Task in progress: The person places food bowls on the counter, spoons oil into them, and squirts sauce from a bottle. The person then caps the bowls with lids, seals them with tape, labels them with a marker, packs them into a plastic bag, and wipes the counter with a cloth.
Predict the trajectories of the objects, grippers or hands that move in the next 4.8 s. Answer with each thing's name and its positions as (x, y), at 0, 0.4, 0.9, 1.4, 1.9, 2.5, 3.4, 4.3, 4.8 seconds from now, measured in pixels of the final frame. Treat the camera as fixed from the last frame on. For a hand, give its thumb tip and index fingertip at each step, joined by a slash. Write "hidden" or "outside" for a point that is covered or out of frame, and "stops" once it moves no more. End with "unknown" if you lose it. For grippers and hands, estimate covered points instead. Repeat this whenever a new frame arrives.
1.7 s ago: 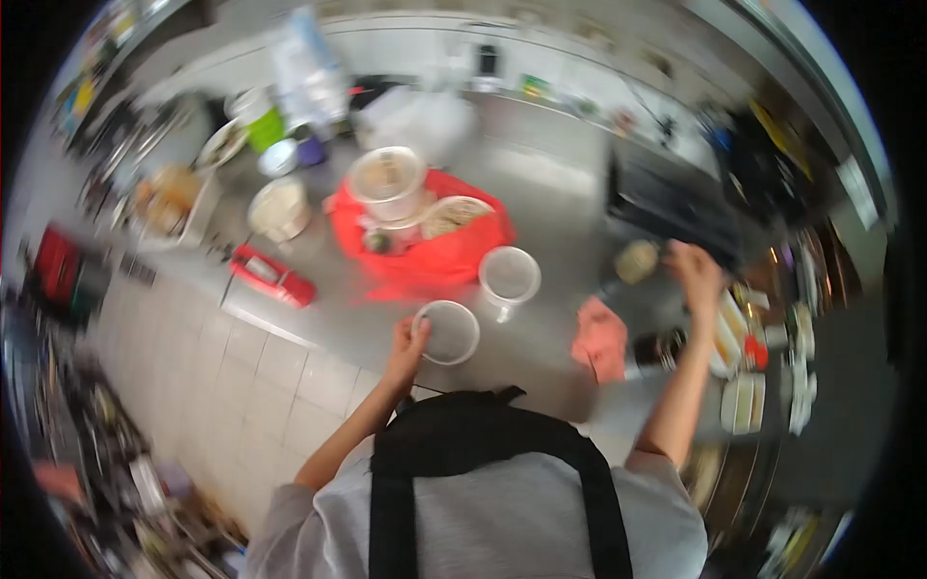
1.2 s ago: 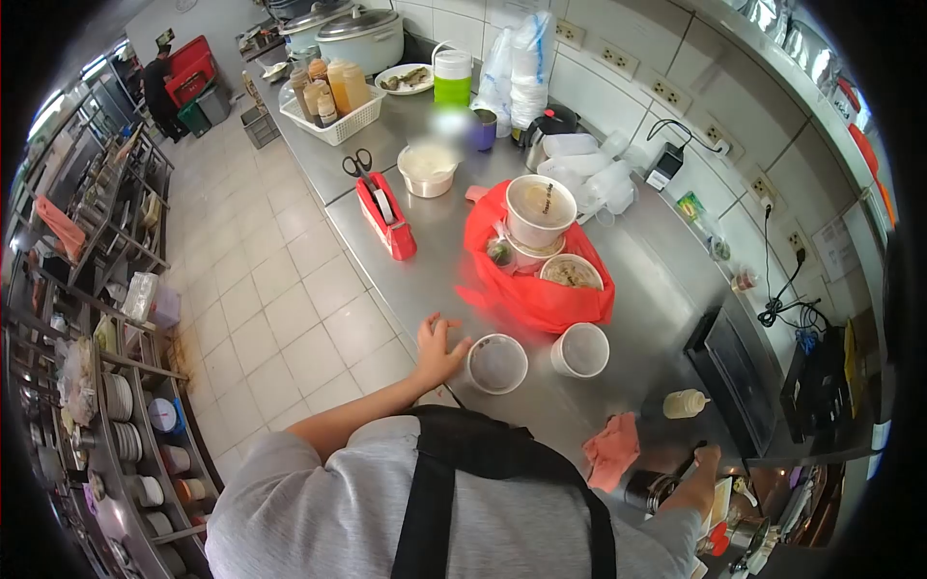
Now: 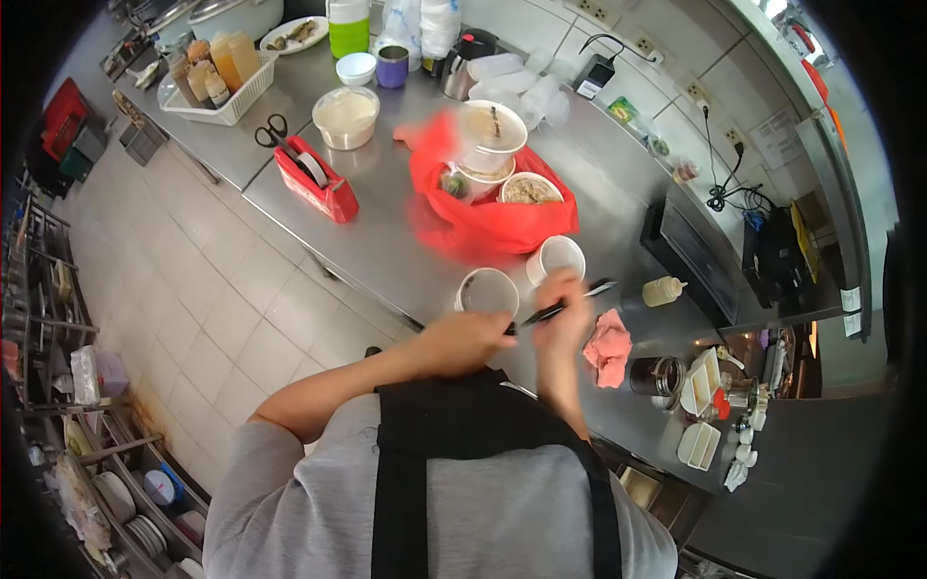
black marker: (562, 307) (525, 290) (509, 297) (507, 297) (512, 297) (515, 294) (524, 299) (553, 296) (592, 250)
black marker cap: (510, 329) (447, 277) (441, 288) (442, 287) (442, 287) (443, 287) (443, 288) (443, 288) (546, 276)
left hand: (505, 342)/(496, 331) (467, 285)/(446, 282) (460, 293)/(447, 296) (460, 293)/(447, 295) (460, 293)/(447, 294) (459, 293)/(447, 295) (460, 293)/(447, 295) (458, 294)/(442, 291) (543, 291)/(544, 260)
right hand: (575, 283)/(573, 292) (508, 263)/(509, 275) (489, 277)/(498, 297) (489, 277)/(498, 295) (495, 277)/(505, 297) (502, 279)/(509, 297) (512, 280)/(515, 298) (552, 274)/(547, 293) (584, 225)/(581, 248)

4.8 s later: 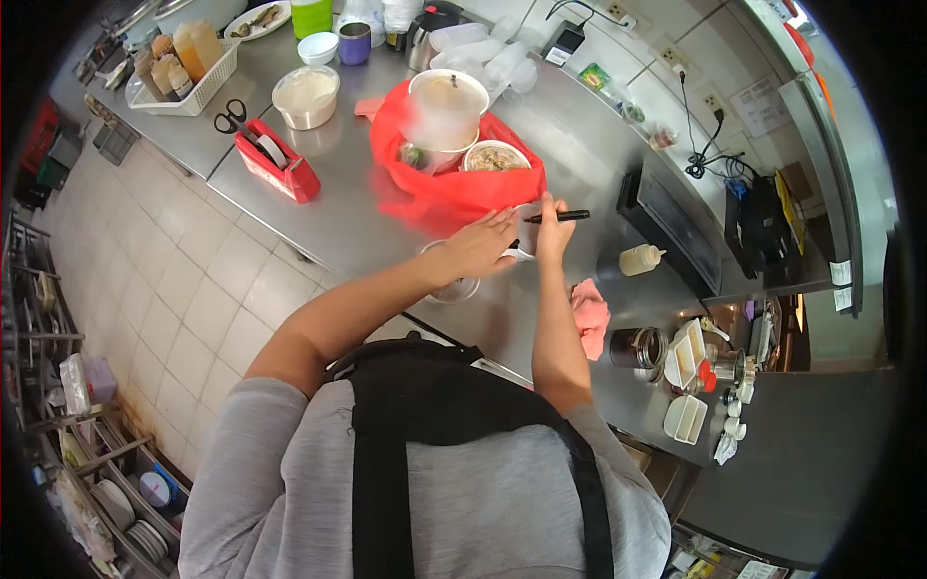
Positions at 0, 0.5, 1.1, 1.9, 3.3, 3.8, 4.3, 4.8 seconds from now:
black marker: (559, 216) (551, 220) (555, 223) (561, 222) (569, 224) (576, 229) (563, 221) (556, 241)
left hand: (510, 261)/(510, 229) (503, 260)/(505, 233) (500, 259)/(504, 235) (499, 258)/(504, 232) (493, 256)/(503, 233) (492, 258)/(504, 234) (498, 255)/(509, 229) (510, 269)/(519, 247)
right hand: (552, 191)/(550, 215) (537, 200)/(543, 222) (544, 204)/(548, 223) (554, 205)/(556, 225) (561, 211)/(557, 226) (570, 212)/(564, 228) (560, 203)/(557, 222) (550, 215)/(535, 236)

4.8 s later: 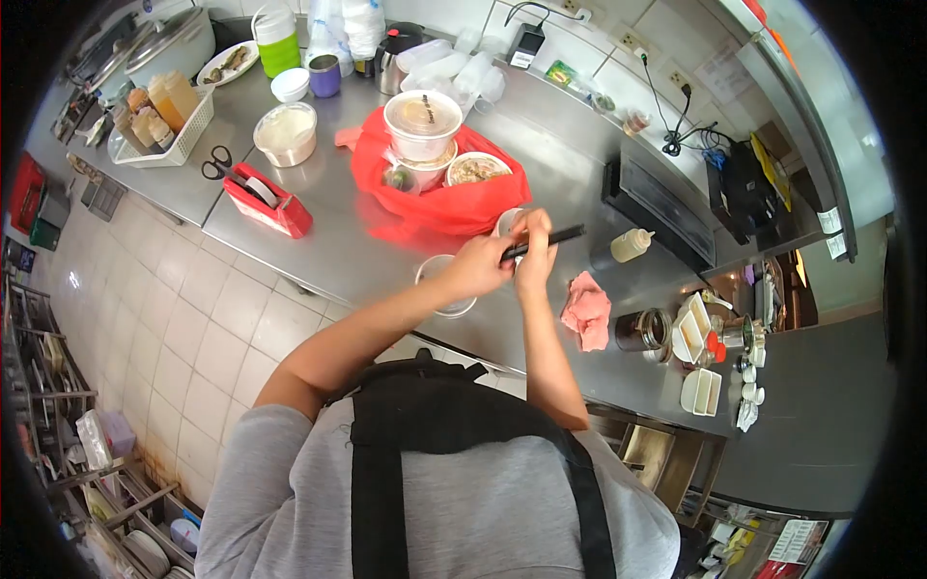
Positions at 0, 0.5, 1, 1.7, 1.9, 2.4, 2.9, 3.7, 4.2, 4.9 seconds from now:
white lidded paper bowl: (445, 287) (453, 284) (462, 270) (490, 155) (490, 155) (490, 155) (490, 155) hidden hidden hidden
white lidded paper bowl: (508, 226) (508, 226) (528, 243) (596, 221) (547, 116) (429, 97) (429, 97) hidden hidden hidden
black marker: (546, 240) (546, 292) (571, 256) stops
red plastic bag of food bowls: (439, 181) (439, 181) (439, 181) (439, 181) (440, 189) (430, 189) (430, 160) (457, 155) (569, 239) (706, 536)
left hand: (505, 273)/(510, 252) (456, 319)/(459, 257) (465, 298)/(460, 233) (493, 216)/(476, 186) (463, 228)/(464, 216) (384, 140)/(367, 125) (381, 43)/(384, 52) (497, 45)/(496, 36) (680, 177)/(686, 178) (790, 460)/(794, 448)
right hand: (534, 216)/(523, 239) (541, 270)/(557, 276) (497, 261)/(532, 224) (573, 237)/(610, 196) (528, 140)/(568, 93) (496, 113)/(533, 104) (525, 192)/(513, 205) (501, 55)/(525, 42) (559, 321)/(670, 259) (706, 548)/(720, 546)

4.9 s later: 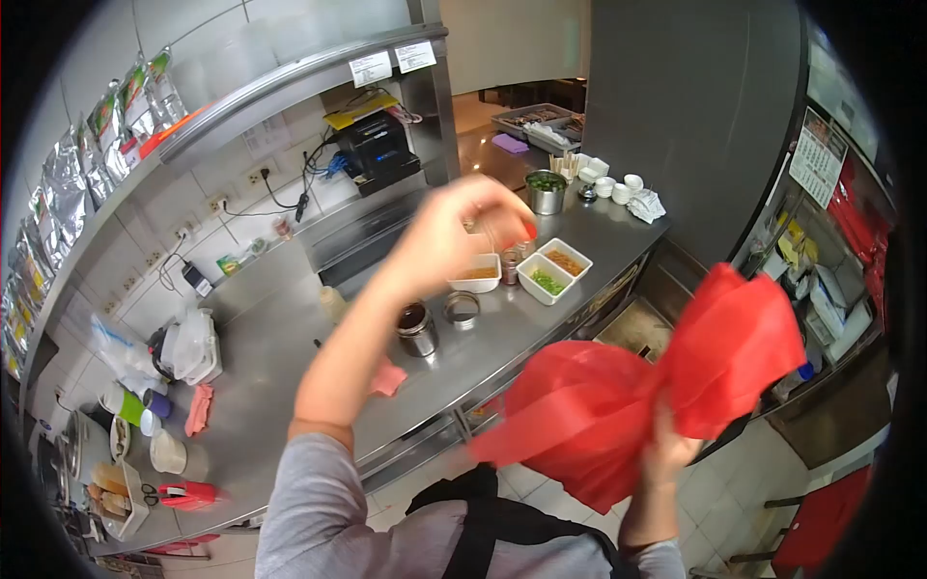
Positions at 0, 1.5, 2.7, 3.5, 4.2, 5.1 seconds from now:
red plastic bag of food bowls: (616, 405) (530, 97) (513, 133) (502, 143) stops
white order slip: (416, 56) (511, 178) hidden hidden hidden hidden
white order slip: (371, 68) (371, 68) (371, 68) hidden hidden (490, 122)
left hand: (510, 232)/(514, 213) (503, 215)/(498, 218) (505, 125)/(501, 130) (520, 211)/(518, 198) (501, 468)/(493, 454) (492, 366)/(490, 353)
right hand: (648, 407)/(669, 379) (527, 50)/(521, 44) (548, 92)/(543, 88) (562, 144)/(564, 134) (487, 266)/(471, 246) (495, 124)/(499, 105)

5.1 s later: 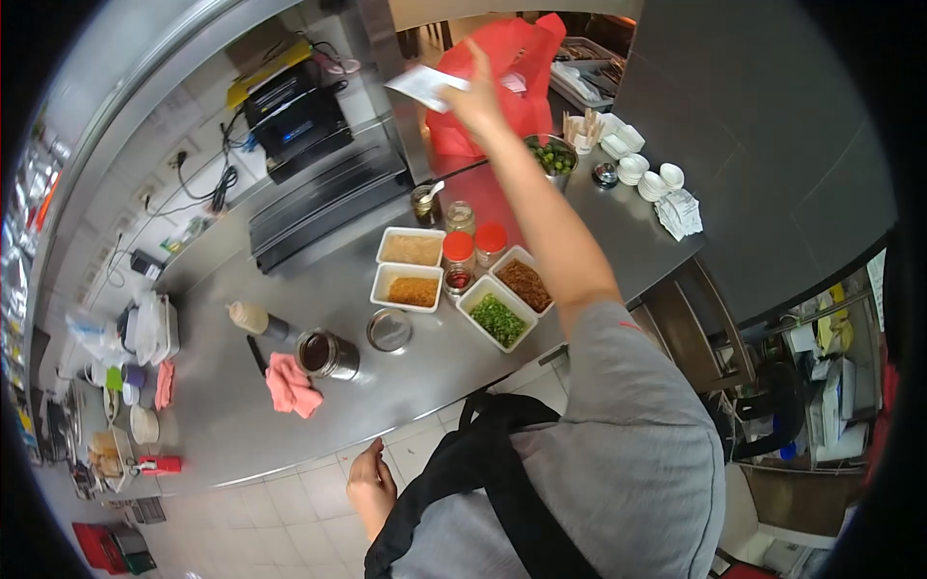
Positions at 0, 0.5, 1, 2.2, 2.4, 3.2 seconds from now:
white order slip: (427, 87) (696, 194) (663, 207) hidden hidden hidden
pink cloth: (291, 385) (291, 385) (291, 385) (274, 437) (234, 396) (225, 375)
left hand: (374, 459)/(375, 444) (412, 423)/(417, 407) (407, 439)/(408, 424) (277, 541)/(277, 535) (232, 519)/(230, 512) (266, 569)/(268, 564)
right hand: (441, 88)/(457, 53) (695, 186)/(710, 193) (672, 181)/(697, 184) (264, 449)/(255, 425) (220, 402)/(214, 387) (212, 383)/(206, 365)

